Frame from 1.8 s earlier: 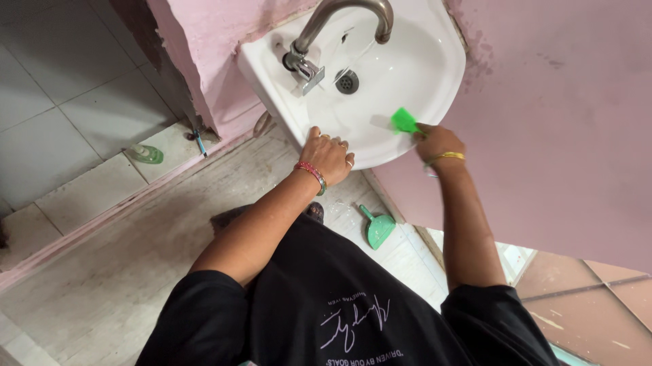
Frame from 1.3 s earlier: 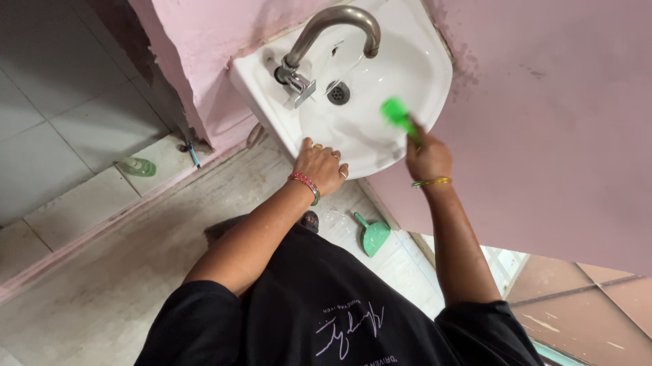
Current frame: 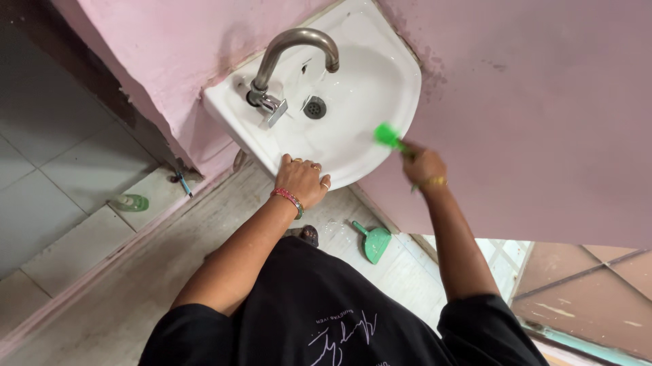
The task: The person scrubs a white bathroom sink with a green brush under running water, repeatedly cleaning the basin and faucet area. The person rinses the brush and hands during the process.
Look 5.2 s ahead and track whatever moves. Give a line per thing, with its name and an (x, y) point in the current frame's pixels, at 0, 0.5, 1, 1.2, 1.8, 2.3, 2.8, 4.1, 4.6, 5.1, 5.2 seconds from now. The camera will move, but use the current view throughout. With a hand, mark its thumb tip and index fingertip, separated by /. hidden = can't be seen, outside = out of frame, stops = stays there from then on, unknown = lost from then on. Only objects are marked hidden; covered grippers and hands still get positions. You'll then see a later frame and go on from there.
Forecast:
green scrub brush: (399, 146) (406, 73) (319, 67) (371, 41) (329, 107) stops
left hand: (327, 175)/(315, 174) (334, 171)/(316, 176) (328, 165)/(318, 176) (325, 165)/(318, 177) (320, 167)/(313, 176) (317, 166)/(312, 173) (312, 169)/(299, 181) (314, 179)/(308, 173) (314, 177)/(310, 179) (311, 168)/(309, 162) (294, 156)/(284, 138)
right hand: (405, 154)/(403, 141) (405, 79)/(408, 66) (334, 78)/(331, 68) (370, 46)/(372, 32) (308, 92)/(305, 99) (293, 87)/(281, 88) (312, 159)/(305, 160) (321, 171)/(317, 168) (327, 153)/(332, 162) (327, 146)/(329, 148) (345, 135)/(348, 128)

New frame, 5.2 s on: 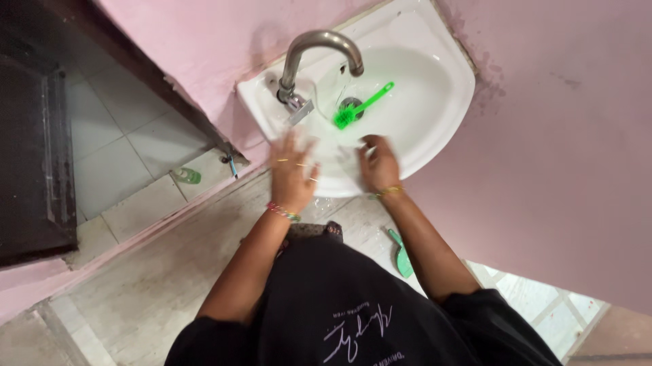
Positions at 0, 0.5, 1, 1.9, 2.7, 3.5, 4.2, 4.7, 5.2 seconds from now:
left hand: (310, 162)/(301, 143) (271, 163)/(262, 160) (312, 207)/(320, 204) (353, 75)/(359, 80) (339, 85)/(364, 87) (326, 88)/(354, 87) (348, 90)/(337, 89) (383, 79)/(356, 79) (372, 76)/(367, 94)
right hand: (370, 148)/(374, 141) (430, 161)/(420, 159) (360, 203)/(344, 211) (376, 161)/(375, 162) (348, 74)/(346, 77) (336, 64)/(330, 73) (337, 108)/(338, 89) (342, 131)/(346, 89) (355, 130)/(352, 92)

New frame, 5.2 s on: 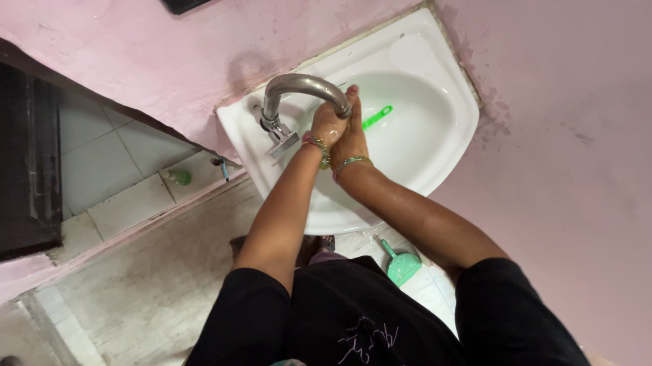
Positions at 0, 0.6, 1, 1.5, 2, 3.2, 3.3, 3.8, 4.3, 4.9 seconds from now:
green scrub brush: (371, 121) (371, 121) (371, 121) (371, 121) (371, 121) (371, 121) (371, 121) (371, 121) (371, 121) (340, 137)
left hand: (357, 94)/(355, 108) (320, 116)/(337, 108) (337, 117)/(350, 117) (331, 105)/(342, 109) (319, 115)/(323, 104) (330, 143)/(343, 144) (337, 176)/(336, 173) (334, 216)/(321, 198) (308, 211)/(299, 208) (308, 210)/(301, 214)
right hand: (339, 151)/(337, 109) (311, 100)/(300, 102) (306, 142)/(321, 103) (312, 114)/(315, 104) (310, 90)/(308, 97) (336, 147)/(333, 146) (361, 160)/(360, 158) (351, 201)/(351, 187) (336, 201)/(335, 191) (347, 153)/(345, 145)

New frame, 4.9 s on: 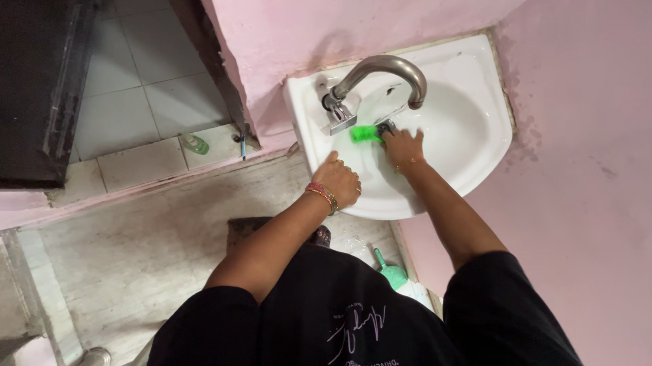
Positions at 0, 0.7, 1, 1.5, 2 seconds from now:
green scrub brush: (379, 132) (412, 71) (366, 105) (392, 117) (391, 114)
right hand: (388, 147)/(385, 140) (414, 87)/(408, 87) (381, 113)/(374, 113) (397, 124)/(399, 125) (399, 116)/(400, 119)

